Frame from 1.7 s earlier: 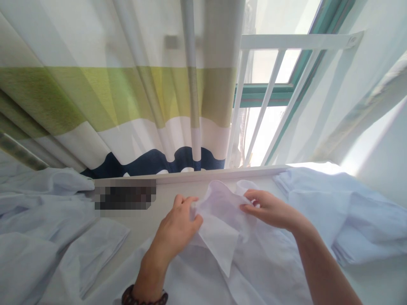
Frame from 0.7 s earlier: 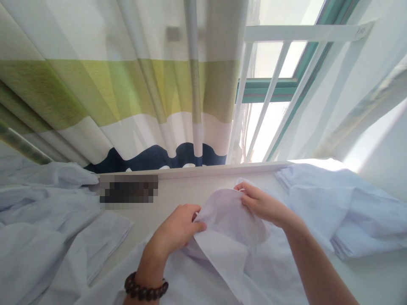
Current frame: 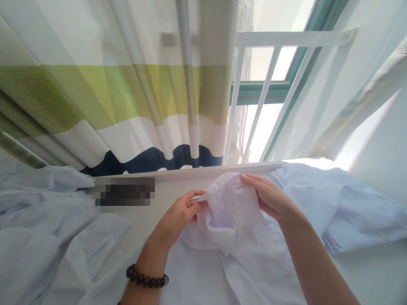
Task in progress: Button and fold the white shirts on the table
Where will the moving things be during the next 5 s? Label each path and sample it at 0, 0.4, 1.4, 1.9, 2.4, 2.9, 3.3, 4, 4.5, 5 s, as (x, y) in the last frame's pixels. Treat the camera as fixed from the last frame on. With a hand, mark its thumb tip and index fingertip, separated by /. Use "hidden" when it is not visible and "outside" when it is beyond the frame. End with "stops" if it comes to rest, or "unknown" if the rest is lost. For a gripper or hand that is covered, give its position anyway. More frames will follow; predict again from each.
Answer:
white button-up shirt: (230, 258) (235, 276) (232, 293) (227, 301) (226, 295) (224, 304) (221, 297) (201, 265) (213, 278) (223, 275)
left hand: (210, 202)/(210, 196) (223, 236)/(218, 225) (212, 218)/(214, 218) (193, 216)/(198, 215) (177, 215)/(189, 213) (197, 208)/(184, 215) (195, 211)/(196, 202) (174, 203)/(180, 195) (201, 227)/(204, 213) (188, 204)/(188, 205)
right hand: (238, 177)/(235, 183) (230, 186)/(230, 199) (224, 207)/(224, 212) (230, 201)/(226, 217) (232, 219)/(220, 212) (227, 226)/(213, 222) (231, 210)/(217, 205) (212, 213)/(204, 211) (212, 204)/(211, 202) (231, 239)/(228, 231)

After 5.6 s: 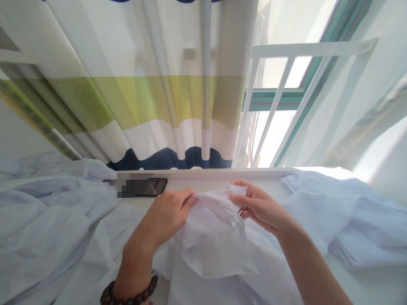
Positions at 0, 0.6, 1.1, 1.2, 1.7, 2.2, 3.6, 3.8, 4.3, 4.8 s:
left hand: (197, 197)/(200, 203) (210, 201)/(216, 203) (202, 193)/(206, 196) (201, 191)/(205, 191) (204, 193)/(206, 192) (210, 198)/(212, 198) (205, 198)/(211, 197) (211, 201)/(216, 202) (212, 207)/(210, 205) (221, 207)/(219, 206)
right hand: (229, 194)/(230, 188) (233, 198)/(235, 201) (231, 205)/(235, 216) (229, 204)/(242, 230) (219, 200)/(229, 210) (223, 199)/(225, 198) (244, 209)/(240, 210) (230, 214)/(227, 203) (235, 201)/(232, 214) (228, 206)/(231, 216)

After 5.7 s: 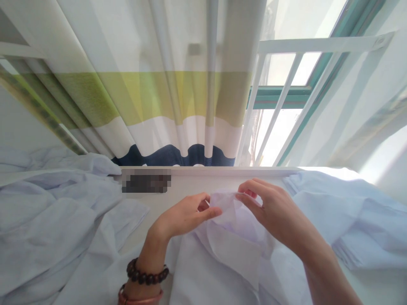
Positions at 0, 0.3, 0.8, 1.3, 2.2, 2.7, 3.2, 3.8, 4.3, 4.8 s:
left hand: (223, 210)/(216, 210) (213, 196)/(208, 204) (208, 187)/(206, 181) (207, 201)/(207, 201) (203, 186)/(205, 196) (211, 201)/(204, 194) (198, 198)/(198, 199) (207, 204)/(215, 207) (198, 216)/(197, 217) (192, 201)/(212, 188)
right hand: (239, 196)/(240, 201) (243, 194)/(244, 199) (257, 194)/(253, 196) (261, 193)/(259, 195) (259, 189)/(255, 192) (257, 187)/(250, 181) (256, 192)/(254, 193) (227, 217)/(221, 198) (236, 201)/(247, 203) (257, 199)/(259, 204)

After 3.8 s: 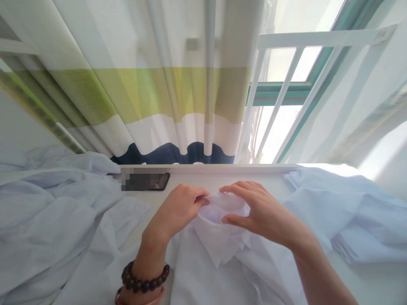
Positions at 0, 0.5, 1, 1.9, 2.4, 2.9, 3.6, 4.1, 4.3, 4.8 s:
white button-up shirt: (237, 261) (236, 262) (237, 259) (244, 247) (243, 253) (242, 268) (245, 263) (235, 239) (235, 236) (228, 226)
left hand: (207, 201)/(215, 204) (198, 214)/(197, 214) (192, 198)/(212, 186) (210, 210)/(204, 212) (201, 203)/(201, 205) (220, 208)/(221, 197) (221, 172)/(213, 175) (217, 195)/(215, 182) (216, 181)/(214, 177) (210, 153)/(206, 153)
right hand: (227, 214)/(221, 195) (236, 198)/(246, 200) (257, 195)/(259, 200) (254, 186)/(247, 178) (261, 183)/(259, 194) (254, 199)/(266, 208) (257, 174)/(256, 177) (250, 177)/(245, 175) (243, 178)/(240, 175) (246, 152)/(250, 159)

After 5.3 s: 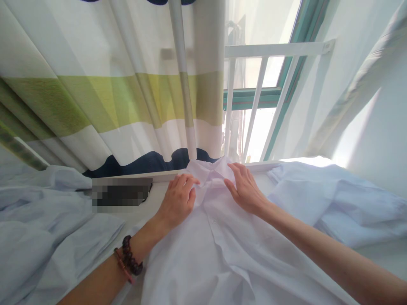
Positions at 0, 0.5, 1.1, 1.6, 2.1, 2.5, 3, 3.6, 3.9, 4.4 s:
white button-up shirt: (216, 239) (219, 248) (222, 264) (221, 271) (224, 263) (226, 268) (225, 270) (229, 278) (229, 280) (226, 267)
left hand: (194, 189)/(201, 185) (198, 209)/(195, 190) (211, 286)/(208, 297) (209, 263)/(206, 273) (204, 220)/(202, 200) (202, 213)/(203, 201) (212, 248)/(207, 260) (216, 270)/(223, 250) (214, 267)/(219, 242) (211, 246)/(220, 228)
right hand: (226, 180)/(226, 166) (221, 202)/(223, 184) (238, 236)/(229, 223) (245, 261)/(246, 269) (239, 228)/(239, 204) (234, 223)/(233, 199) (247, 243)/(237, 235) (254, 274)/(246, 282) (259, 287)/(257, 302) (245, 282)/(229, 248)

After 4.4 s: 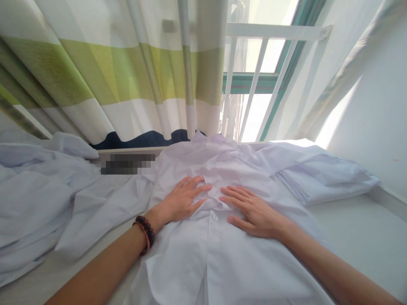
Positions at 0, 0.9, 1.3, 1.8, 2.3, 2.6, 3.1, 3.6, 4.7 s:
white button-up shirt: (216, 212) (221, 215) (222, 209) (214, 184) (210, 169) (210, 167) (216, 176) (219, 182) (211, 182)
left hand: (204, 200)/(212, 188) (186, 217)/(177, 208) (193, 237)/(193, 205) (190, 187)/(188, 170) (193, 172)/(192, 156) (192, 169)/(192, 155) (173, 193)/(174, 172) (160, 186)/(164, 166) (150, 218)/(149, 220)
right hand: (230, 219)/(219, 199) (241, 218)/(237, 215) (233, 230)/(228, 201) (225, 189)/(219, 175) (221, 170)/(218, 161) (220, 167)/(217, 159) (253, 181)/(252, 167) (280, 180)/(275, 176) (188, 204)/(198, 199)

